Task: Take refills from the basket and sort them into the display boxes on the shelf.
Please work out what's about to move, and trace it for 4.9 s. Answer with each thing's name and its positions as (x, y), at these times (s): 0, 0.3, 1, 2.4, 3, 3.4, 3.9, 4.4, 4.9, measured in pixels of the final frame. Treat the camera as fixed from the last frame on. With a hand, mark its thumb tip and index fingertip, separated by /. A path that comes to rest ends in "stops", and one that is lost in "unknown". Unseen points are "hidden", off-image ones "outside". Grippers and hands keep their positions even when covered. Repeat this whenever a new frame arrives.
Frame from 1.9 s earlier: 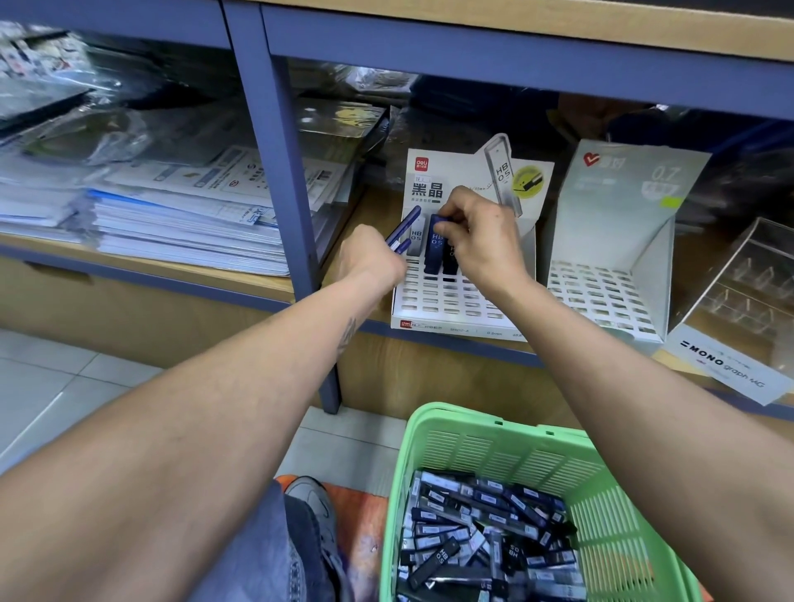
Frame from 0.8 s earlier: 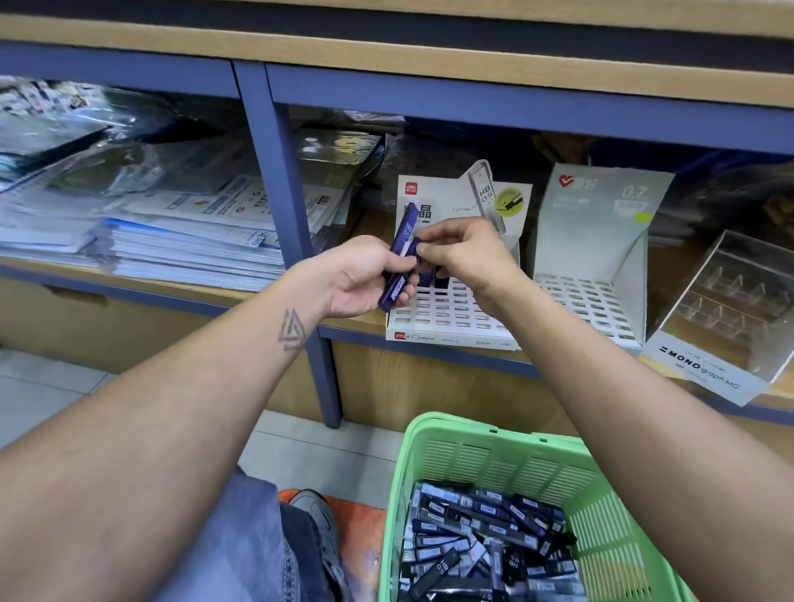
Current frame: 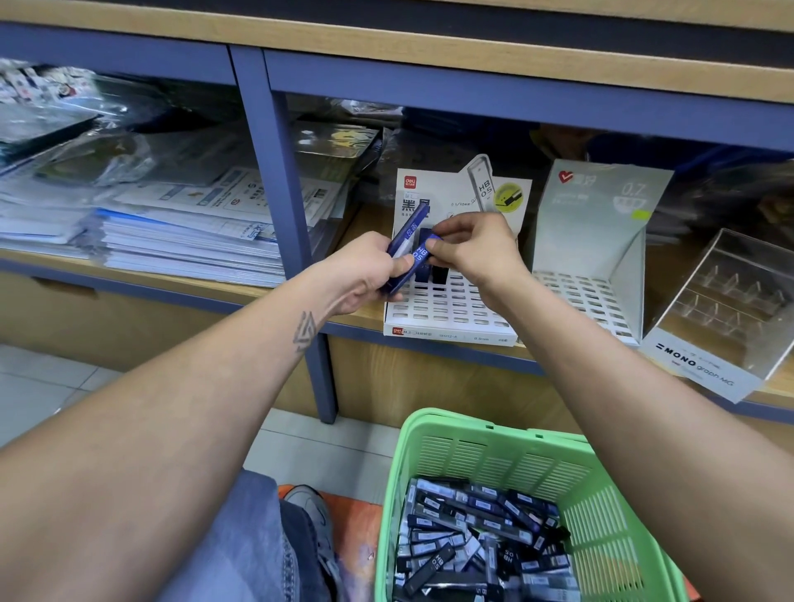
blue refill case: (411, 267) (424, 258) (422, 260) hidden hidden hidden hidden hidden hidden
blue refill case: (408, 230) (383, 222) (394, 239) (412, 222) (429, 260) (422, 264) (423, 263) (426, 270) (426, 270)
small white-labelled refill tube: hidden hidden hidden (404, 267) (370, 253) (392, 273) (384, 244) (417, 257) (556, 267)
left hand: (410, 258)/(411, 260) (374, 251)/(373, 251) (389, 271)/(385, 266) (421, 252)/(429, 265) (383, 275)/(369, 270) (392, 297)/(381, 285) (391, 263)/(386, 261) (403, 269)/(406, 267) (556, 274)/(551, 284)
right hand: (429, 243)/(433, 234) (435, 239)/(430, 224) (431, 253)/(424, 243) (429, 232)/(420, 221) (440, 232)/(441, 223) (428, 255)/(424, 248) (436, 245)/(421, 228) (435, 255)/(430, 240) (568, 251)/(575, 252)

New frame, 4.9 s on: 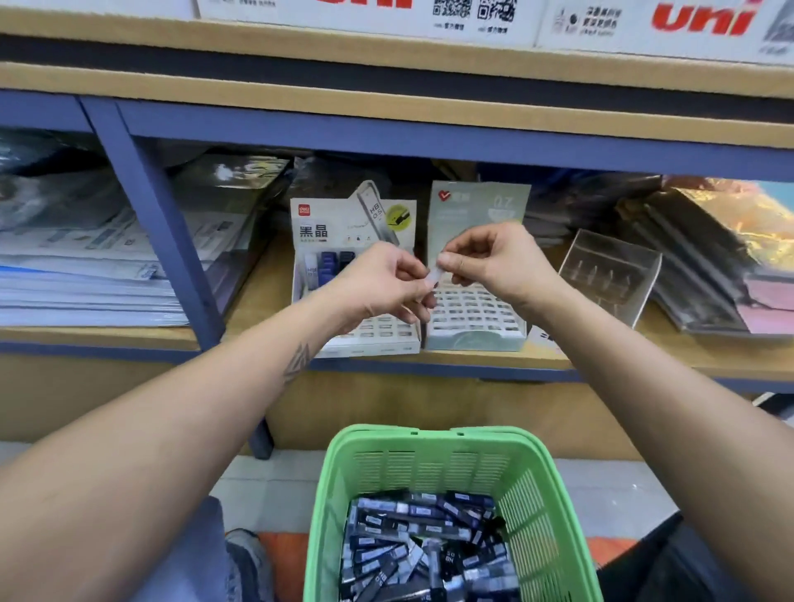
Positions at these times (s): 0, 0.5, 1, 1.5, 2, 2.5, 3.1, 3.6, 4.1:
small white-labelled refill tube: (433, 277) (546, 298) (568, 297) (569, 295) (576, 315) (574, 302) (564, 297) (575, 301) (553, 309)
clear MONO display box: (603, 285) (603, 285) (603, 285) (603, 285) (585, 299) (582, 300) stops
left hand: (434, 283)/(432, 292) (536, 320)/(540, 311) (553, 318)/(559, 305) (553, 314)/(559, 297) (541, 276)/(550, 277) (559, 287)/(569, 283) (555, 304)/(563, 279) (569, 295)/(572, 289) (532, 305)/(533, 301)
right hand: (440, 261)/(446, 262) (560, 287)/(559, 276) (577, 280)/(575, 278) (586, 284)/(588, 282) (593, 301)/(592, 297) (586, 292)/(586, 284) (572, 313)/(575, 300) (564, 305)/(572, 298) (559, 310)/(556, 302)

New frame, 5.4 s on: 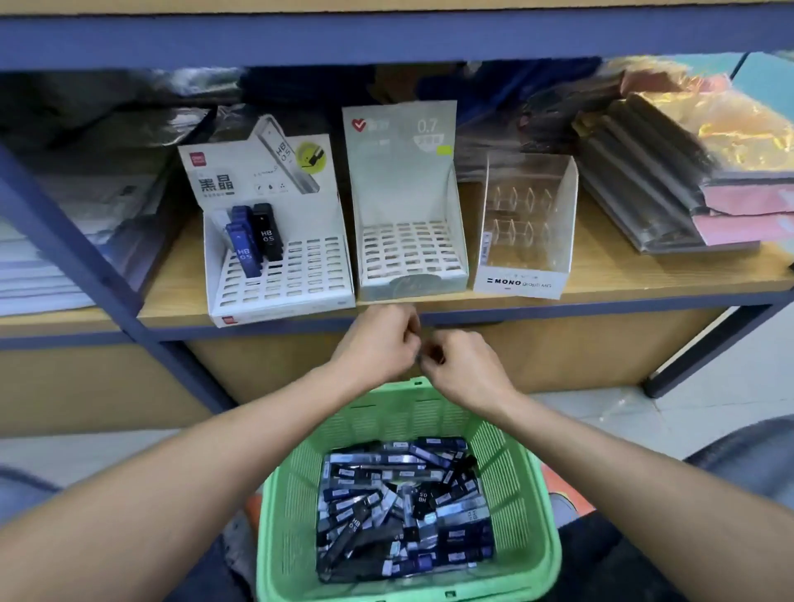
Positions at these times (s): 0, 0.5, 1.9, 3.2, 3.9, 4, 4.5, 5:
bunch of grey and dark refill cases: hidden hidden (381, 503) (337, 423) (233, 321) (220, 302) (166, 286) (180, 291)
translucent grey refill case: hidden hidden hidden (377, 367) (320, 247) (301, 247) (232, 233) (217, 232)
left hand: (408, 337)/(417, 338) (349, 499)/(359, 468) (382, 528)/(370, 506) (377, 404)/(381, 386) (270, 294)/(261, 284) (257, 279)/(247, 269) (196, 266)/(178, 251) (207, 271)/(193, 254)
right hand: (425, 359)/(429, 364) (408, 489)/(400, 467) (396, 517)/(388, 496) (393, 346)/(394, 344) (335, 240)/(338, 226) (317, 235)/(318, 220) (243, 204)/(238, 199) (213, 205)/(206, 195)

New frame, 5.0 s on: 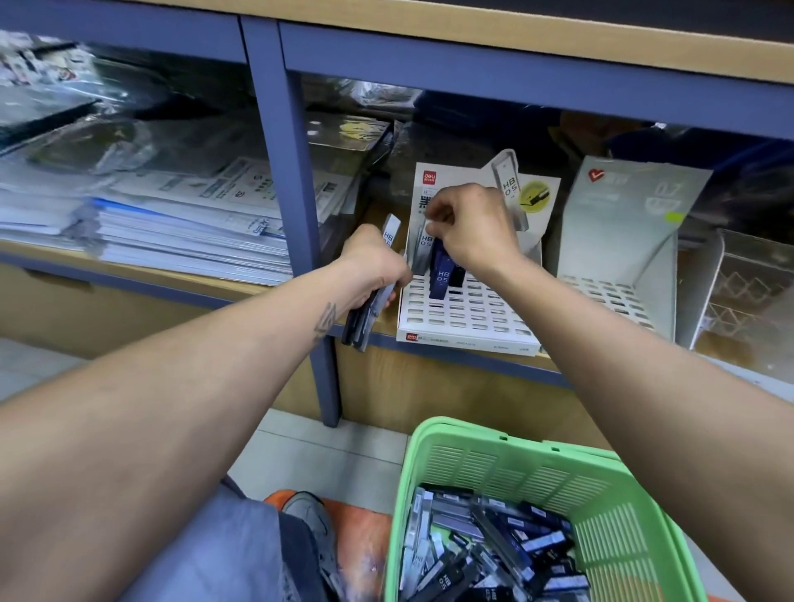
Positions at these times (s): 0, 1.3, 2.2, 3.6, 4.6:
bunch of grey and dark refill cases: (370, 295) (355, 321) (366, 310) (366, 311) (358, 306)
left hand: (401, 283)/(390, 263) (397, 306)/(392, 294) (399, 284)/(393, 270) (400, 283)/(391, 271) (393, 282)/(385, 273)
right hand: (430, 223)/(425, 212) (439, 213)/(447, 204) (422, 235)/(419, 227) (432, 197)/(430, 187) (431, 222)/(424, 217)

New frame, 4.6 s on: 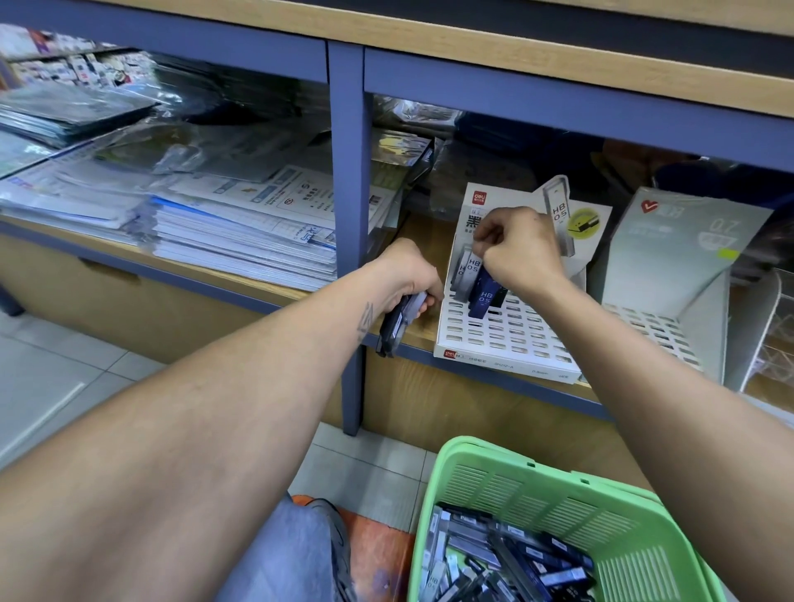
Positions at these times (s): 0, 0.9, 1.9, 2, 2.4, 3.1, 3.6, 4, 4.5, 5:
bunch of grey and dark refill cases: (398, 319) (403, 321) (452, 281) (455, 259) (454, 284) (403, 272) (422, 282) (424, 282) (428, 277) (518, 272)
translucent grey refill case: hidden hidden (464, 279) (476, 259) (477, 265) (481, 267) (465, 281) stops
grey refill case with white cap: hidden hidden hidden hidden hidden hidden hidden hidden (436, 290) (560, 285)
left hand: (434, 299)/(428, 289) (439, 299)/(432, 289) (485, 260)/(474, 241) (497, 263)/(487, 248) (497, 281)/(489, 281) (432, 269)/(419, 267) (439, 297)/(435, 281) (440, 295)/(437, 280) (484, 273)/(466, 284) (581, 269)/(561, 286)
right hand: (477, 242)/(471, 237) (473, 254)/(465, 250) (456, 326)/(454, 322) (459, 317)/(458, 311) (490, 249)/(496, 260) (493, 240)/(499, 234) (462, 262)/(466, 256) (467, 262)/(463, 261) (472, 234)/(471, 242) (619, 256)/(604, 241)

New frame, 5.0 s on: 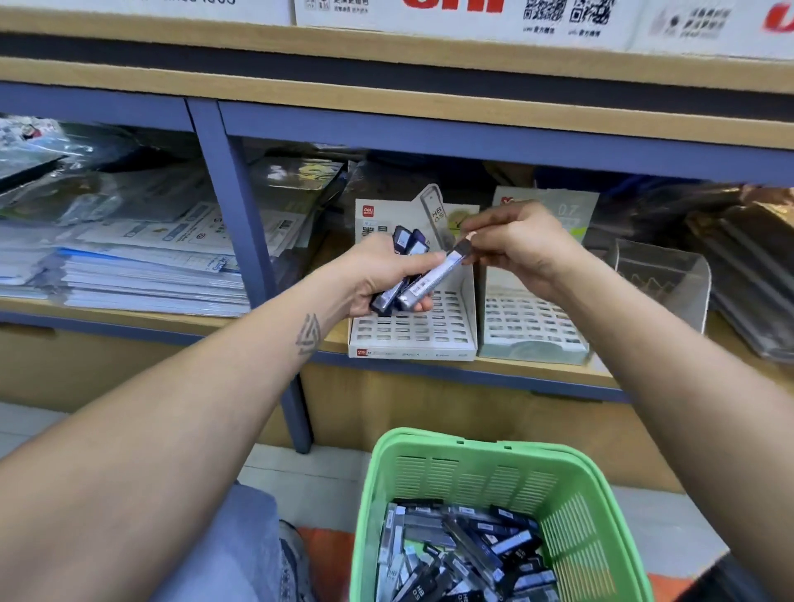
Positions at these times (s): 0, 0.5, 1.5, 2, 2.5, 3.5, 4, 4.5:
bunch of grey and dark refill cases: (397, 269) (481, 289) (468, 277) (464, 276) (466, 276) (456, 283) (396, 286) (353, 266)
grey refill case with white cap: (434, 276) (523, 283) (510, 264) (505, 269) (502, 274) hidden hidden hidden
black refill case: hidden hidden hidden hidden hidden hidden (408, 293) (384, 272)
left hand: (444, 259)/(435, 276) (523, 284)/(513, 294) (486, 289)/(476, 278) (483, 292)/(472, 275) (482, 292)/(474, 278) (494, 294)/(484, 288) (442, 265)/(433, 287) (402, 281)/(388, 284)
right hand: (475, 244)/(462, 234) (549, 252)/(545, 240) (527, 240)/(521, 231) (513, 247)/(508, 244) (512, 249)/(505, 245) (483, 261)/(483, 258) (429, 260)/(438, 258) (409, 263)/(404, 247)

